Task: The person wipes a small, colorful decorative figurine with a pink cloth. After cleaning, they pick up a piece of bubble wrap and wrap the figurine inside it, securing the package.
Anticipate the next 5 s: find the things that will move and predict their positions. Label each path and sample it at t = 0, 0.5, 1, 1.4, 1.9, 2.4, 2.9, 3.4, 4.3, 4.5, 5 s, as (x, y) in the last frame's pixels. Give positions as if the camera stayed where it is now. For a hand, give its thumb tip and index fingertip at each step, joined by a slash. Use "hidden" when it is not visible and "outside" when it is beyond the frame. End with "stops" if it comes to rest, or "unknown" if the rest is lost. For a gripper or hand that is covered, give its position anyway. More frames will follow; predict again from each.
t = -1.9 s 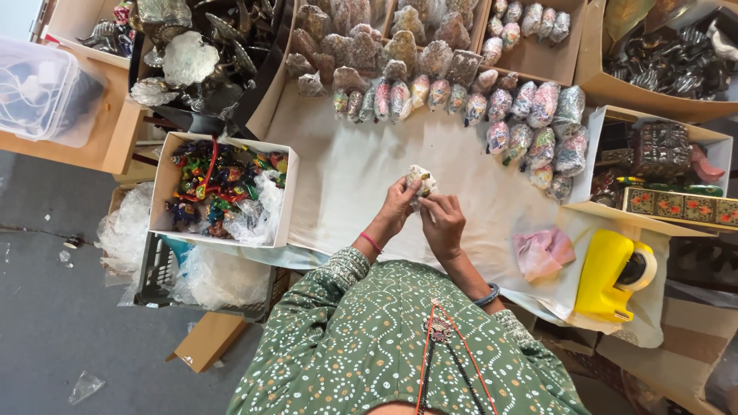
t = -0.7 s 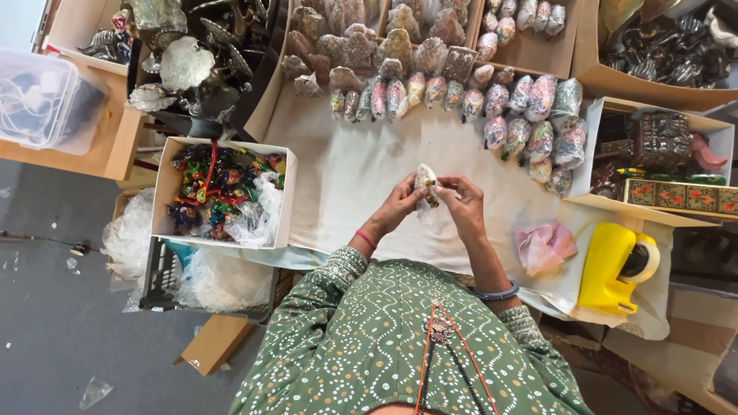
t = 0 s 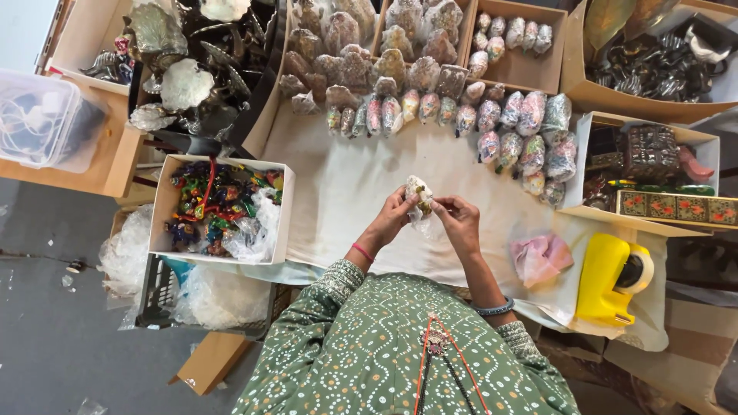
small white figurine in clear wrap: (419, 196) (413, 193) (416, 185) (418, 187) (423, 190) (427, 194) (419, 196) (423, 200) (427, 204) (428, 210) (422, 203)
left hand: (416, 194)/(423, 189) (405, 186)/(416, 186) (413, 182)/(413, 174) (423, 189)/(414, 176) (426, 190)/(419, 178) (429, 195)/(425, 181) (422, 197)/(423, 187) (426, 201)/(424, 187) (429, 206)/(431, 194) (429, 209)/(434, 197) (419, 196)/(426, 199)
right hand: (433, 203)/(434, 199) (427, 208)/(425, 195) (425, 204)/(434, 196) (429, 208)/(434, 201) (435, 206)/(442, 197) (444, 208)/(448, 202) (435, 213)/(434, 204) (438, 209)/(442, 206) (437, 212)/(442, 202) (439, 211)/(438, 196) (450, 201)/(444, 193)

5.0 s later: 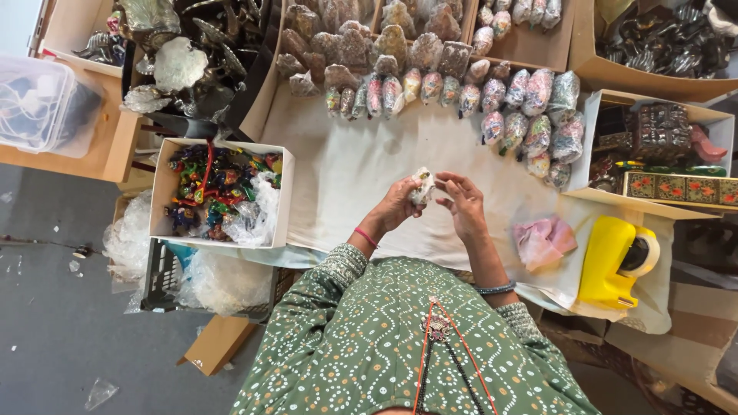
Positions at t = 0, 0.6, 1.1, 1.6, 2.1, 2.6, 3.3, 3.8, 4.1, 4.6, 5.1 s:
small white figurine in clear wrap: (422, 187) (423, 192) (428, 192) (426, 196) (426, 199) (428, 205) (441, 184) (434, 162) (430, 169) (428, 177) (427, 179)
left hand: (419, 180)/(427, 182) (424, 183)/(433, 186) (429, 188)/(436, 184) (423, 191)/(433, 190) (423, 196)/(438, 183) (426, 191)/(426, 177) (435, 183)/(434, 179) (430, 167)/(429, 160) (425, 173)/(423, 171) (424, 184)/(424, 179) (419, 188)/(415, 171)
right hand: (451, 184)/(445, 176) (428, 197)/(429, 186) (428, 198)/(431, 189) (429, 200)/(433, 192) (433, 205)/(432, 194) (438, 202)/(433, 185) (451, 181)/(449, 174) (442, 158)/(443, 156) (435, 168)/(441, 164) (433, 182)/(437, 172) (429, 185)/(434, 177)

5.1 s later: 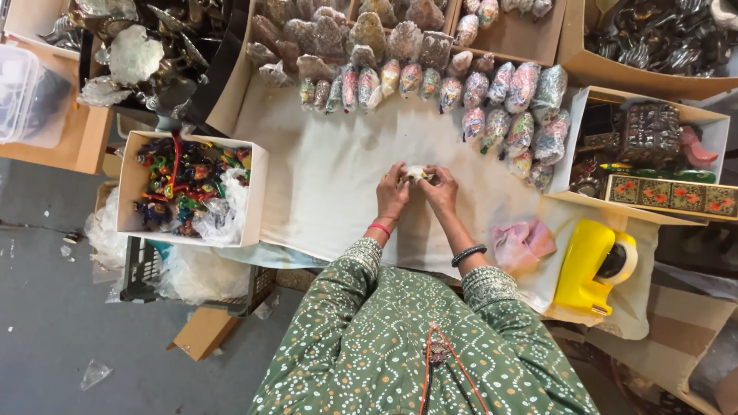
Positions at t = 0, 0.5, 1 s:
left hand: (408, 182)/(405, 165) (414, 182)/(413, 177) (416, 175)/(413, 173)
right hand: (419, 179)/(424, 170) (425, 180)/(428, 170) (439, 176)/(445, 166)

